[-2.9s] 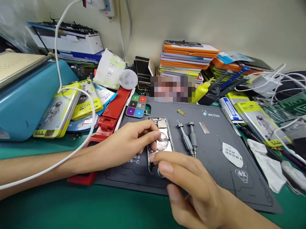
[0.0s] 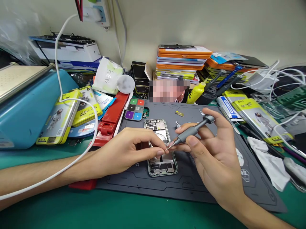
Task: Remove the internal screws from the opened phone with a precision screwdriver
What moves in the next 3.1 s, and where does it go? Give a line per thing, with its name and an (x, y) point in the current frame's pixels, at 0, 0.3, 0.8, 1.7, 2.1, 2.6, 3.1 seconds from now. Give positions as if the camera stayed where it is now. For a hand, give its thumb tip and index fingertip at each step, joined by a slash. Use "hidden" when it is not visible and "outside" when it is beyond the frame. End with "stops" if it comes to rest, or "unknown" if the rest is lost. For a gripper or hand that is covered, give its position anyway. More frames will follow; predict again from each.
grey precision screwdriver: (190, 132) (190, 132) (191, 133) (187, 131) (194, 127) (189, 142) (185, 151)
left hand: (160, 149)/(166, 153) (163, 151)/(167, 154) (164, 149)/(166, 152) (162, 148)/(166, 152) (163, 140)/(163, 148) (152, 122)/(146, 138) (150, 121)/(141, 137)
right hand: (190, 134)/(204, 110) (190, 135)/(203, 110) (193, 135)/(209, 107) (189, 132)/(198, 108) (197, 128)/(208, 105) (189, 147)/(207, 116) (180, 162)/(197, 130)

